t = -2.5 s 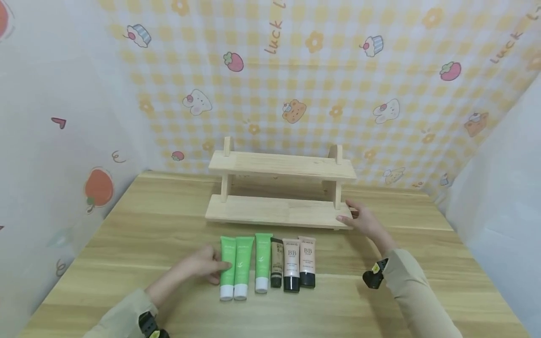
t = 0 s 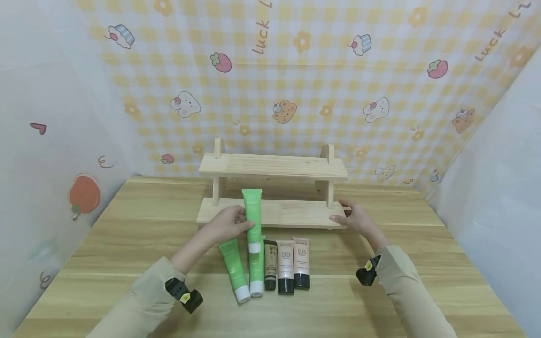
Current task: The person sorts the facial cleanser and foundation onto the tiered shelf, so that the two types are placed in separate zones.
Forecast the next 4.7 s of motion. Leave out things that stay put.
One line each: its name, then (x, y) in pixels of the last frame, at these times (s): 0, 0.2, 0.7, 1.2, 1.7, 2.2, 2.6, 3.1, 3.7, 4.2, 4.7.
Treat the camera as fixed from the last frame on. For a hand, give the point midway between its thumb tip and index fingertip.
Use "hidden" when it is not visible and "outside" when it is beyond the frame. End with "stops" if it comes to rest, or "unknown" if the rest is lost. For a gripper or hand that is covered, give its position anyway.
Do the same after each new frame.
green cleanser tube with white cap: (253, 220) (255, 218) (258, 215) (261, 211) (264, 207) (268, 203) (272, 199) (275, 192) (283, 183) (293, 174) (298, 169)
left hand: (248, 223) (249, 221) (254, 217) (256, 211) (259, 211) (263, 205) (267, 201) (271, 194) (279, 184) (288, 176) (294, 170)

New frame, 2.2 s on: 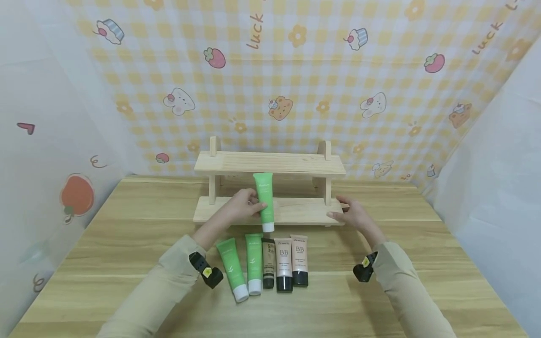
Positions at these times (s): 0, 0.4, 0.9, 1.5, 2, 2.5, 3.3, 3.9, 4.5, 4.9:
green cleanser tube with white cap: (265, 201) (269, 197) (272, 190) (280, 181) (290, 171) (295, 166) (303, 154) (305, 141) (313, 140) (313, 141)
left hand: (261, 203) (264, 199) (268, 192) (276, 181) (285, 173) (290, 167) (299, 152) (301, 140) (308, 141) (307, 144)

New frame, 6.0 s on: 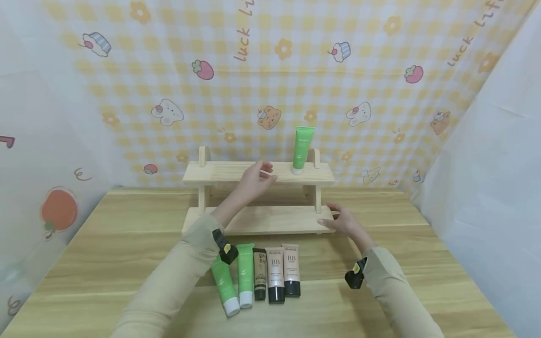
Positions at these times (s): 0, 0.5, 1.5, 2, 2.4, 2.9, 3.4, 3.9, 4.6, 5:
green cleanser tube with white cap: (225, 285) (225, 285) (225, 285) (225, 285) (225, 285) (224, 283) (225, 283) (227, 284) (224, 277) (225, 268)
left hand: (271, 172) (263, 188) (233, 220) (221, 238) (215, 250) (211, 273) (218, 280) (220, 283) (219, 276) (220, 264)

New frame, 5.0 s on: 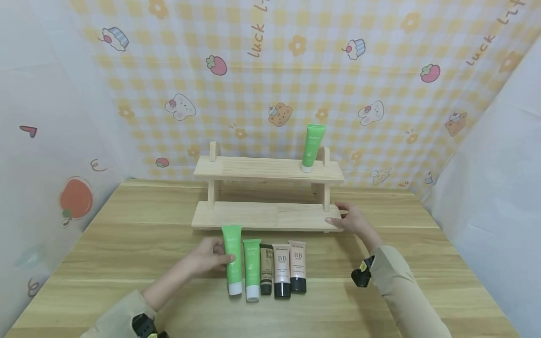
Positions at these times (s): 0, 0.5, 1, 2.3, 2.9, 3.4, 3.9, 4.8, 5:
green cleanser tube with white cap: (233, 261) (237, 248) (240, 235) (250, 207) (254, 193) (259, 179) (261, 170) (266, 146) (268, 146)
left hand: (228, 258) (230, 244) (234, 233) (245, 206) (249, 189) (253, 176) (257, 166) (261, 141) (263, 141)

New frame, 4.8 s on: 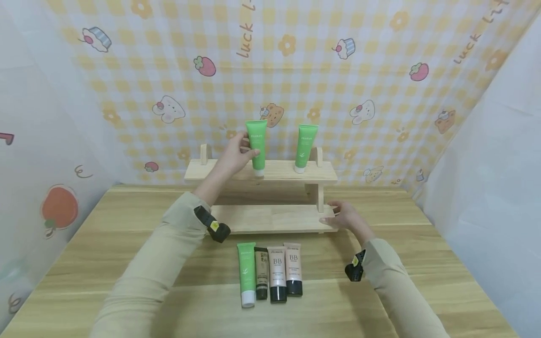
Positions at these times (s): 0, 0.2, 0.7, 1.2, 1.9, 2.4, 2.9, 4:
left hand: (253, 143) (255, 142) (260, 142) (255, 150) (238, 171) (237, 191) (236, 216) (242, 263)

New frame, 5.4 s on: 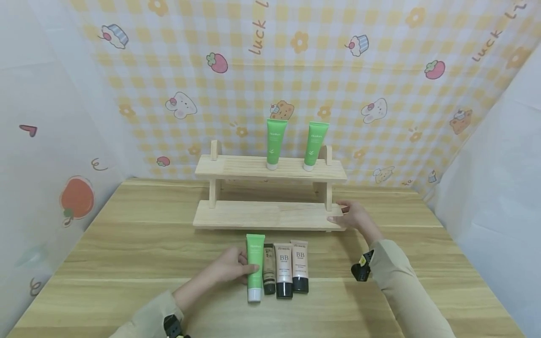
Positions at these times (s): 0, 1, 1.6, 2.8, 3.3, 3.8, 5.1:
green cleanser tube with white cap: (254, 268) (251, 244) (245, 226) (242, 194) (243, 179) (239, 166) (233, 142)
left hand: (251, 270) (246, 242) (239, 225) (237, 193) (237, 179) (233, 164) (228, 142)

